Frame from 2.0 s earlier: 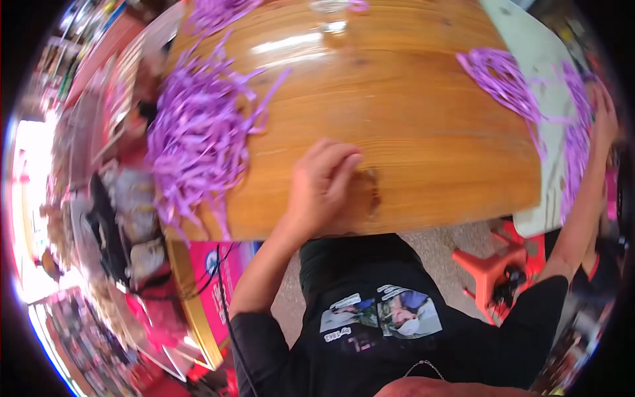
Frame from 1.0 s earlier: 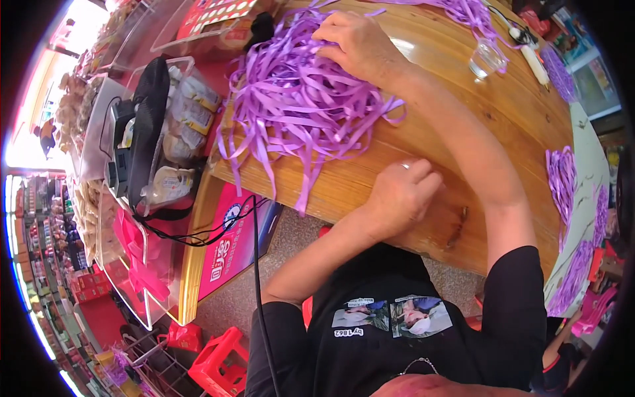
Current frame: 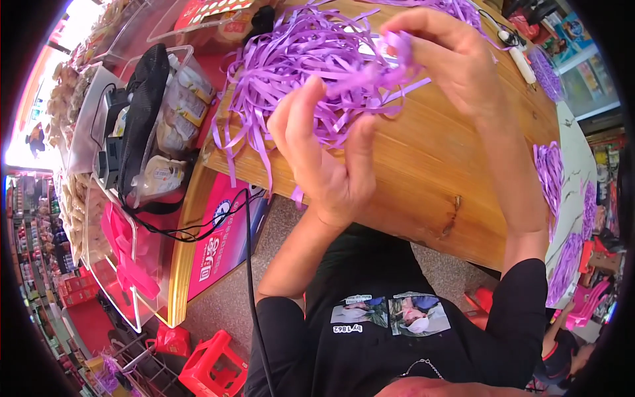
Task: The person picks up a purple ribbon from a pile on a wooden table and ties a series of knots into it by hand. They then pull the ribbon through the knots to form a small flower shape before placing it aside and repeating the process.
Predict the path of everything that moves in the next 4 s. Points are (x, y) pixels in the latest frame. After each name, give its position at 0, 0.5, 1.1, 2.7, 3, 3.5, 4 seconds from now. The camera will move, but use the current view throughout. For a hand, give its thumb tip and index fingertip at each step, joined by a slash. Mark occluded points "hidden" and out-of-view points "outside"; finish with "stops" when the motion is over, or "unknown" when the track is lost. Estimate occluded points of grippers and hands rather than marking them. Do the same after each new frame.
purple ribbon strand: (382, 69) (401, 98) (454, 98) (494, 198) (500, 186) (509, 179) (470, 131)
left hand: (373, 113)/(325, 77) (398, 110)/(388, 87) (252, 61)/(258, 66) (468, 139)/(469, 113) (388, 105)/(377, 71) (517, 159)/(516, 142) (423, 111)/(432, 97)
right hand: (407, 36)/(388, 22) (413, 91)/(402, 80) (584, 119)/(579, 95) (585, 182)/(586, 161) (563, 167)/(560, 150) (519, 155)/(521, 139) (523, 166)/(520, 153)

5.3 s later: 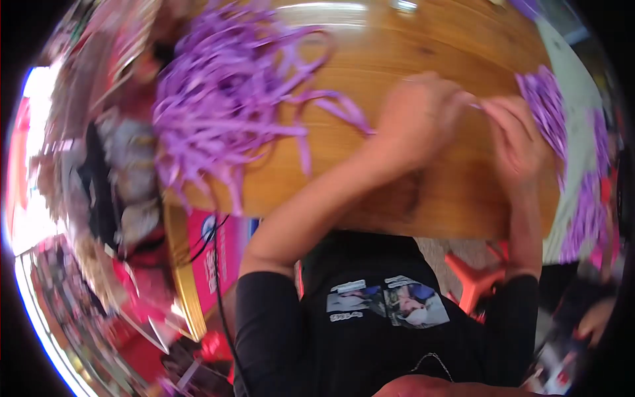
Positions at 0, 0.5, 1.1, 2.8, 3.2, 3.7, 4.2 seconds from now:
purple ribbon strand: (347, 111) (422, 103) (431, 113) (472, 116) (379, 116) (474, 118) (458, 121)
left hand: (463, 106)/(457, 100) (459, 107)/(454, 105) (464, 121)/(461, 119) (472, 118)/(472, 114) (466, 118)/(464, 116) (472, 120)/(466, 116) (474, 119)/(470, 114)
right hand: (492, 113)/(488, 103) (504, 119)/(505, 102) (479, 132)/(482, 120) (476, 133)/(474, 114) (477, 142)/(477, 116) (494, 127)/(501, 116) (497, 132)/(500, 129)

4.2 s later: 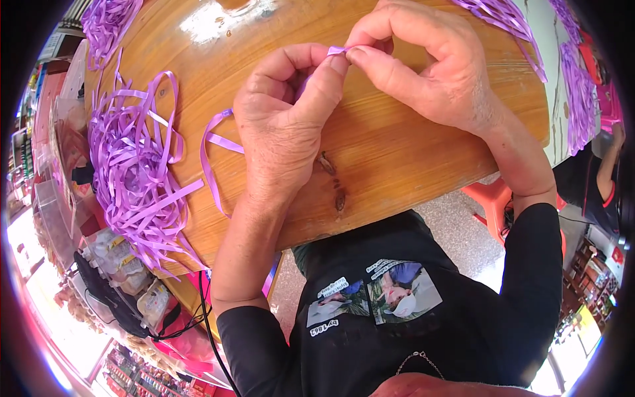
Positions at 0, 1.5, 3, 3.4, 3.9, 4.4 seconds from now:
purple ribbon strand: (306, 84) (321, 126) (299, 89) (307, 89) (267, 91) (325, 191)
left hand: (338, 60)/(334, 56) (322, 67)/(325, 55) (334, 74)/(330, 63) (341, 73)/(337, 66) (311, 69)/(305, 62) (70, 223)/(67, 196)
right hand: (369, 61)/(368, 55) (379, 50)/(366, 30) (385, 41)/(370, 8) (376, 53)/(364, 50) (378, 49)/(356, 18) (340, 213)/(309, 185)

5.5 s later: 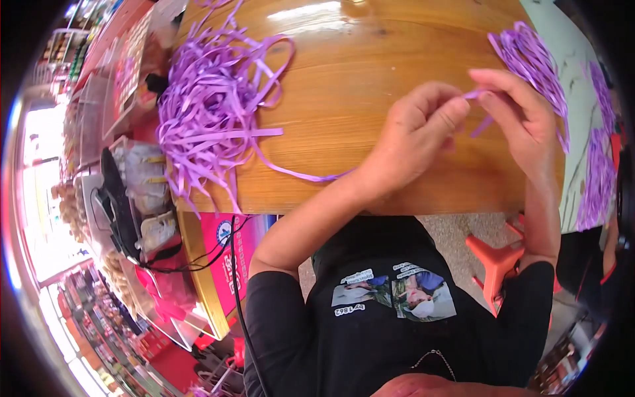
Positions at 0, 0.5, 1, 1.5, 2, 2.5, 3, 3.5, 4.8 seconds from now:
purple ribbon strand: (342, 176) (342, 114) (448, 65) (438, 77) (440, 87) (452, 84) (413, 136) (419, 133) (426, 138)
left hand: (459, 107)/(455, 95) (412, 72)/(407, 37) (443, 91)/(441, 50) (441, 80)/(439, 49) (444, 98)/(440, 85) (448, 81)/(446, 73) (430, 91)/(427, 93) (431, 94)/(429, 93) (442, 88)/(438, 81)
right hand: (485, 99)/(473, 83) (459, 88)/(448, 74) (474, 70)/(474, 61) (465, 83)/(461, 64) (473, 90)/(462, 66) (468, 87)/(463, 66) (456, 109)/(448, 85) (462, 105)/(459, 90) (452, 96)/(450, 74)

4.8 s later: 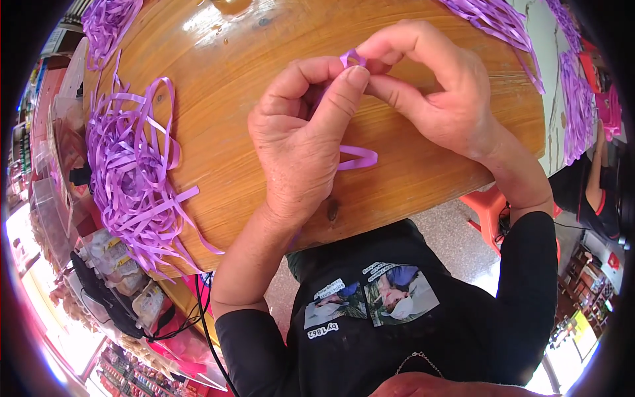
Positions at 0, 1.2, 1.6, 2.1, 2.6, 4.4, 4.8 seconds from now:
purple ribbon strand: (352, 157) (344, 161) (346, 159) (350, 158) (349, 156) (332, 149) (328, 152)
left hand: (356, 75)/(349, 66) (359, 75)/(356, 75) (354, 68)/(349, 70) (347, 65)/(355, 62) (355, 71)/(359, 67) (333, 79)/(330, 68) (337, 72)/(336, 64)
right hand: (375, 79)/(362, 52) (395, 65)/(383, 45) (376, 71)/(374, 53) (380, 61)/(371, 62) (405, 74)/(400, 58) (407, 79)/(408, 59) (410, 72)/(399, 24)

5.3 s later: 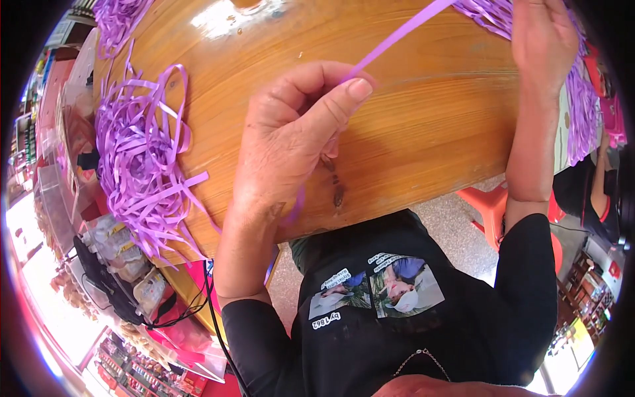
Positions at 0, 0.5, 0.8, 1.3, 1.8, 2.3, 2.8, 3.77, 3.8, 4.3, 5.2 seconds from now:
purple ribbon strand: (382, 50) (316, 103) (305, 141) (281, 149) (249, 118) (255, 118) (222, 123) (269, 160) (269, 160) (285, 135) (290, 136)
left hand: (360, 88)/(363, 88) (246, 151)/(244, 136) (261, 163)/(252, 142) (293, 155)/(286, 139) (134, 209)/(137, 204) (116, 241)/(117, 233) (105, 241)/(108, 228) (224, 167)/(221, 150) (227, 166)/(225, 150) (274, 130)/(269, 119) (292, 146)/(284, 130)

